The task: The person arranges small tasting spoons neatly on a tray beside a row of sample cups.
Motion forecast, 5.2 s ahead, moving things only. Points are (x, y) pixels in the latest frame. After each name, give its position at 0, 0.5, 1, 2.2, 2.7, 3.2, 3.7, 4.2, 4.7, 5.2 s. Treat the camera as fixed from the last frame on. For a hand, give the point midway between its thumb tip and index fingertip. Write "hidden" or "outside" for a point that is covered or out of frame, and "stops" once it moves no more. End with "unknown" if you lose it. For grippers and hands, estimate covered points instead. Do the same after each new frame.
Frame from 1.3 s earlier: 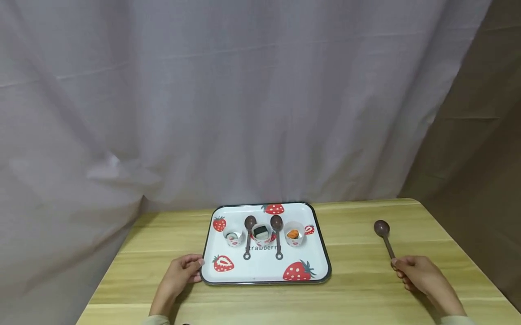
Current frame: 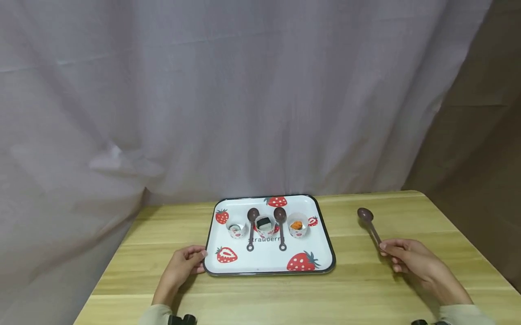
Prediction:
brown plastic tasting spoon: (371, 227) (365, 215) (358, 208) (323, 218) (315, 223) stops
right hand: (385, 245) (377, 236) (365, 230) (332, 235) (325, 239) stops

